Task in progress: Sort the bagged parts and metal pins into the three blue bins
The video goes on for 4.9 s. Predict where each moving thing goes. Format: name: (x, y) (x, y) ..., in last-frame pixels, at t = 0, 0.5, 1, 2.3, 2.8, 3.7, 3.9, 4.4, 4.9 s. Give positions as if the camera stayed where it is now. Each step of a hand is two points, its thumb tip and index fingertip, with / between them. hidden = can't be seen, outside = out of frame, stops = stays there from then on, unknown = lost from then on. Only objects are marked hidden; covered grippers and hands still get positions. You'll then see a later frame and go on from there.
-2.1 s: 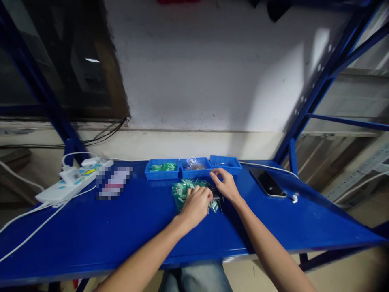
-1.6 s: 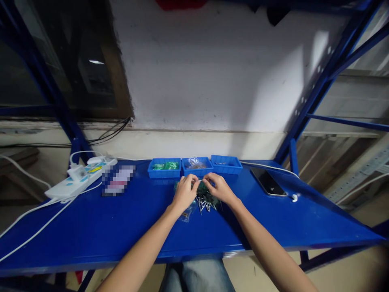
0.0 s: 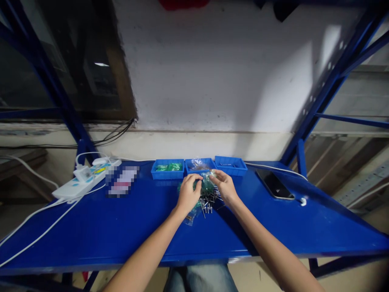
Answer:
green parts bag: hidden hidden hidden (187, 188) (194, 172) (196, 172) (198, 173) (191, 173) (190, 178)
left hand: (200, 181)/(204, 180) (197, 176)/(197, 174) (199, 176)/(201, 178) (184, 182)/(181, 183) (194, 179)/(195, 179) (192, 177)/(197, 176) (194, 176)/(197, 176) (188, 174)/(191, 171) (184, 168)/(190, 174)
right hand: (209, 176)/(211, 172) (208, 183)/(203, 178) (208, 178)/(203, 176) (207, 182)/(204, 179) (196, 165)/(196, 168) (198, 170)/(195, 175) (198, 172)/(199, 171) (196, 176)/(193, 177) (197, 177)/(191, 174)

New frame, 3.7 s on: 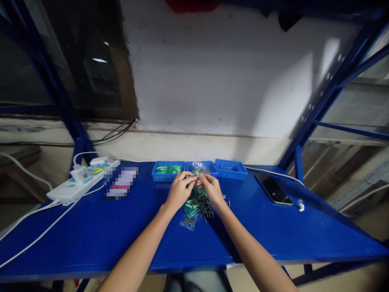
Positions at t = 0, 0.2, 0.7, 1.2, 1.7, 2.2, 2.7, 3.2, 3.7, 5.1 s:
green parts bag: (198, 176) (200, 177) (193, 176) (191, 180) (194, 178) (196, 175) (171, 154) (176, 168) stops
green parts bag: hidden hidden hidden hidden hidden hidden hidden hidden (185, 191) (192, 179)
left hand: (194, 181)/(199, 180) (196, 180)/(199, 180) (190, 177)/(193, 174) (187, 172)/(191, 177) (194, 182)/(197, 175) (192, 173)/(196, 177) (168, 162)/(170, 158) (185, 183)/(185, 181) (184, 193)/(185, 186) (188, 177)/(187, 178)
right hand: (200, 174)/(197, 179) (200, 176)/(200, 175) (198, 180)/(195, 181) (199, 181)/(193, 178) (199, 178)/(194, 183) (201, 178)/(200, 177) (192, 182)/(194, 177) (195, 183)/(195, 184) (192, 185)/(192, 186) (199, 177)/(197, 181)

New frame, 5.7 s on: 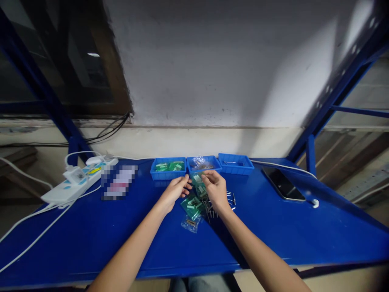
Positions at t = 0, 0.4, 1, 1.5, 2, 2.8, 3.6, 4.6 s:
green parts bag: (199, 184) (193, 176) (195, 178) (192, 174) (200, 178) (198, 178) (197, 177) (194, 175)
left hand: (191, 176)/(193, 182) (191, 176)/(190, 175) (190, 180)/(194, 180) (190, 176)/(189, 174) (192, 182)/(196, 181) (195, 183)/(201, 182) (193, 181)/(197, 176) (191, 177)/(191, 174)
right hand: (202, 176)/(203, 176) (202, 180)/(198, 180) (200, 177)/(200, 177) (200, 179)/(197, 179) (201, 176)/(201, 176) (203, 172)/(201, 183) (201, 176)/(196, 180) (201, 186)/(194, 183)

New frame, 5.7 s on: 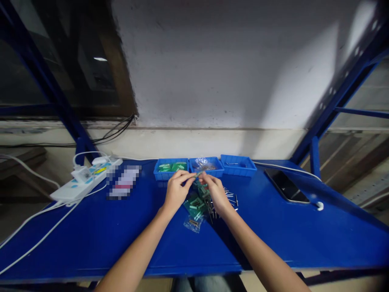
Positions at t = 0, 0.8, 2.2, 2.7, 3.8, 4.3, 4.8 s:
green parts bag: (199, 175) (193, 174) (202, 180) (175, 148) (176, 159) (176, 159) hidden
green parts bag: hidden hidden hidden hidden (194, 185) (200, 195) (168, 163)
left hand: (193, 178)/(197, 175) (193, 176)/(195, 175) (193, 188)/(196, 180) (188, 179)/(187, 182) (189, 179)/(192, 178) (196, 189)/(201, 192) (170, 160)/(171, 153)
right hand: (202, 175)/(198, 180) (201, 182)/(195, 178) (204, 177)/(205, 175) (184, 154)/(178, 150) (199, 189)/(196, 183) (210, 195)/(203, 189) (211, 204)/(206, 200)

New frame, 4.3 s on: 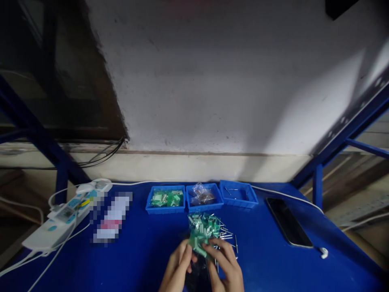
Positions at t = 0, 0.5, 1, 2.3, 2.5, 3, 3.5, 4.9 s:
green parts bag: (198, 243) (163, 197) stops
green parts bag: hidden hidden (201, 229) (189, 256) (199, 281) outside (204, 286) (204, 278)
left hand: (195, 248)/(200, 242) (165, 201)/(166, 190) (182, 245)/(184, 241) (185, 261)/(185, 249) outside outside outside (188, 275)/(203, 284)
right hand: (210, 255)/(203, 246) (210, 267)/(205, 258) (210, 238)/(208, 221) outside/(189, 291) (214, 291)/(204, 287) outside unknown

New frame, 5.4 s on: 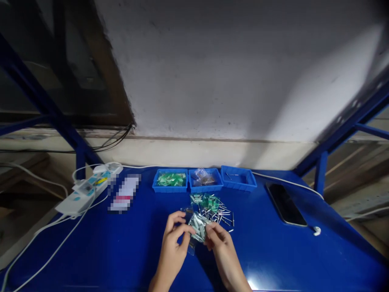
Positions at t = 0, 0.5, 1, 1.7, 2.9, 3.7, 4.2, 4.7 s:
green parts bag: (198, 228) (180, 194) (169, 175) stops
clear bag of brown parts: (187, 213) (187, 213) (190, 213) (203, 168) (204, 166) hidden hidden hidden
green parts bag: (211, 202) (211, 202) (211, 202) (211, 202) (213, 199) (209, 163) (205, 164) (209, 162)
left hand: (188, 228)/(194, 233) (175, 198)/(176, 194) (187, 207)/(186, 198) (196, 173)/(201, 176) (210, 208)/(223, 199) (209, 176)/(217, 164) (196, 160)/(199, 163) (200, 169)/(206, 170)
right hand: (208, 224)/(203, 232) (208, 235)/(202, 224) (225, 237)/(223, 229) (206, 173)/(204, 179) (237, 154)/(234, 150) (212, 159)/(207, 159) (211, 166)/(205, 159) (213, 159)/(205, 157)

